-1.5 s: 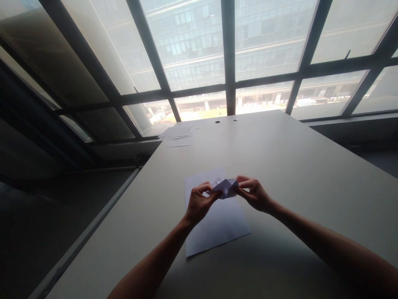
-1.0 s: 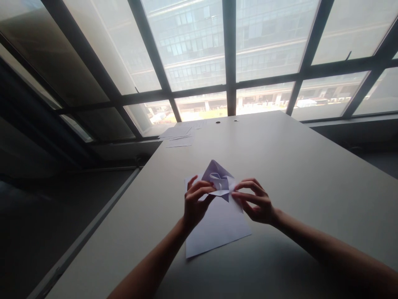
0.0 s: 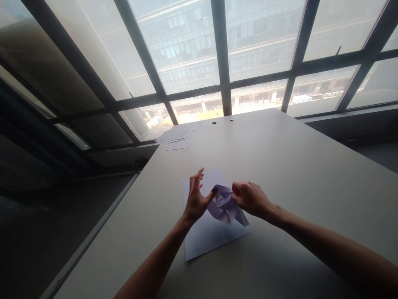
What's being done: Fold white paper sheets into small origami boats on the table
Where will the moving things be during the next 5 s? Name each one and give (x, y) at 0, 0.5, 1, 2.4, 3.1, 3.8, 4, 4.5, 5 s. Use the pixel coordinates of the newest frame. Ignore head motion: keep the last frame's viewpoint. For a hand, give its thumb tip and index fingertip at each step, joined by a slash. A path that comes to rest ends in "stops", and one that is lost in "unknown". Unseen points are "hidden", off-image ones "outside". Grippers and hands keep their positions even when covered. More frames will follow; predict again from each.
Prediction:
creased white origami paper: (226, 206) (223, 212) (222, 210) (222, 183) (222, 190) (220, 188) (221, 194) (220, 195) (215, 192)
flat white paper sheet: (213, 214) (213, 214) (213, 214) (213, 214) (213, 214) (213, 214) (213, 214) (213, 214) (198, 211)
left hand: (215, 188)/(206, 173) (220, 193)/(222, 197) (214, 192)/(216, 198) (213, 187)/(215, 192) (203, 185)/(201, 181) (193, 186)/(190, 179) (188, 185)/(178, 171) (213, 191)/(209, 178) (199, 180)/(196, 172)
right hand: (236, 195)/(237, 197) (225, 194)/(233, 200) (228, 188)/(231, 198) (233, 182)/(232, 182) (238, 181)/(240, 185) (240, 181)/(240, 175) (244, 179)/(247, 161) (228, 187)/(227, 174) (228, 186)/(229, 172)

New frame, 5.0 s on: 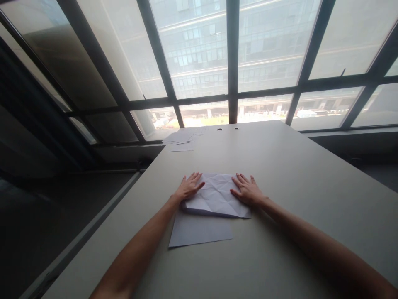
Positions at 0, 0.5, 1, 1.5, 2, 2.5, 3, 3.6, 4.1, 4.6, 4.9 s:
creased white origami paper: (218, 195) (225, 186) (229, 190) (232, 194) (231, 188) (231, 183) (234, 187) (236, 184) (233, 192) (230, 192) (230, 193)
flat white paper sheet: (201, 212) (199, 209) (172, 202) (165, 200) stops
left hand: (204, 182)/(201, 174) (198, 191)/(194, 179) (172, 198)/(174, 186) (209, 186)/(208, 183) (218, 181)/(215, 174) (215, 178)/(213, 172) (217, 179)/(215, 177) (212, 166)/(210, 169) (223, 185)/(225, 175) (235, 203)/(233, 186) (230, 194)/(224, 181)
right hand: (231, 190)/(233, 177) (239, 182)/(244, 175) (238, 195)/(238, 188) (248, 178)/(251, 174) (244, 177)/(246, 171) (248, 177)/(249, 173) (250, 174)/(249, 171) (254, 163)/(254, 162) (242, 187)/(240, 179) (234, 193)/(231, 180) (233, 196)/(234, 181)

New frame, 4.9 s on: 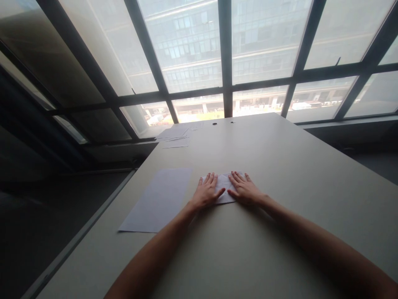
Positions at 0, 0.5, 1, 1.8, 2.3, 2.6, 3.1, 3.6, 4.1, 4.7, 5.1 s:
creased white origami paper: (225, 188) (226, 187) (228, 188) (231, 190) (228, 192) (228, 193) (228, 193) (226, 188) (232, 190) (228, 196) (230, 196)
left hand: (225, 189)/(218, 175) (225, 193)/(216, 175) (223, 187)/(222, 177) (228, 194)/(224, 179) (227, 192)/(224, 178) (229, 195)/(226, 180) (225, 188)/(224, 176) (217, 177)/(218, 180) (215, 181)/(220, 178) (222, 183)/(221, 181) (222, 182)/(222, 183)
right hand: (228, 190)/(229, 175) (233, 191)/(237, 172) (233, 194)/(236, 173) (241, 178)/(238, 174) (234, 194)/(231, 196) (234, 193)/(232, 196) (234, 193)/(229, 182) (245, 165)/(239, 165) (241, 178)/(236, 175) (233, 184)/(232, 180) (236, 179)/(235, 180)

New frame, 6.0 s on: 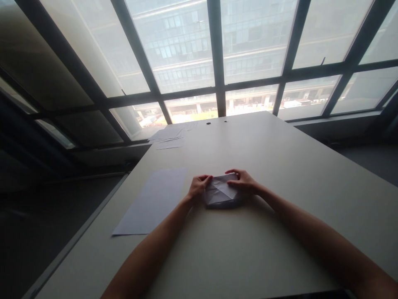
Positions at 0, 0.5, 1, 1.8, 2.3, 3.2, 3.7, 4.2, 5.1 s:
creased white origami paper: (221, 191) (229, 177) (230, 174) (216, 176) (222, 185) (225, 188) (221, 191) (223, 191) (216, 191)
left hand: (215, 176)/(216, 179) (227, 179)/(221, 173) (225, 176)/(222, 173) (216, 179)/(218, 174) (205, 179)/(210, 173) (224, 189)/(220, 176) (218, 188)/(220, 176) (224, 192)/(221, 177) (209, 180)/(208, 171)
right hand: (228, 182)/(226, 174) (235, 175)/(236, 165) (236, 175)/(238, 163) (217, 185)/(218, 170) (232, 175)/(228, 170) (234, 179)/(230, 171) (227, 196)/(221, 189) (227, 187)/(222, 175) (228, 189)/(220, 187)

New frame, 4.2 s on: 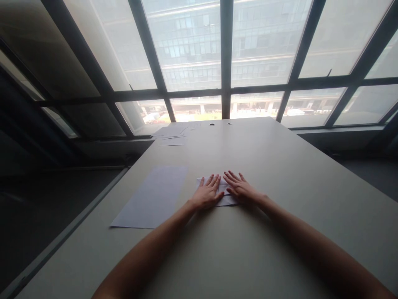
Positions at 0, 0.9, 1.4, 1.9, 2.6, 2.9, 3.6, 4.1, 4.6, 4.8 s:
left hand: (224, 192)/(222, 177) (210, 180)/(209, 171) (210, 180)/(205, 174) (221, 186)/(223, 190) (221, 192)/(224, 181) (222, 193)/(226, 181) (221, 192)/(224, 180) (219, 191)/(224, 181) (215, 189)/(220, 179) (217, 189)/(220, 179)
right hand: (227, 188)/(223, 176) (228, 190)/(220, 187) (232, 187)/(225, 186) (232, 187)/(225, 188) (229, 190)/(225, 190) (228, 191)/(224, 189) (227, 195)/(225, 197) (231, 187)/(225, 177) (229, 190)/(230, 178) (234, 180)/(233, 169)

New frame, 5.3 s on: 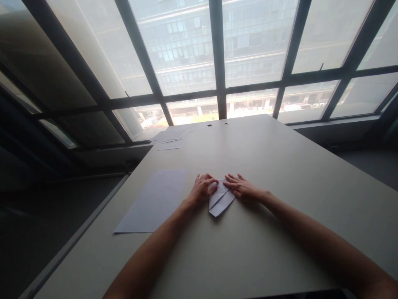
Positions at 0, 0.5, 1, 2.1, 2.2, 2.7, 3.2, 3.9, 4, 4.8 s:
creased white origami paper: (221, 198) (227, 192) (229, 191) (228, 185) (228, 185) (225, 183) (223, 179) (220, 183) stops
right hand: (232, 191)/(222, 183) (228, 189)/(225, 187) (230, 191)/(225, 187) (232, 183)/(236, 181) (232, 184)/(235, 180) (231, 185)/(228, 177) (227, 191)/(224, 188) (227, 185)/(222, 185) (227, 187)/(222, 181) (229, 183)/(223, 178)

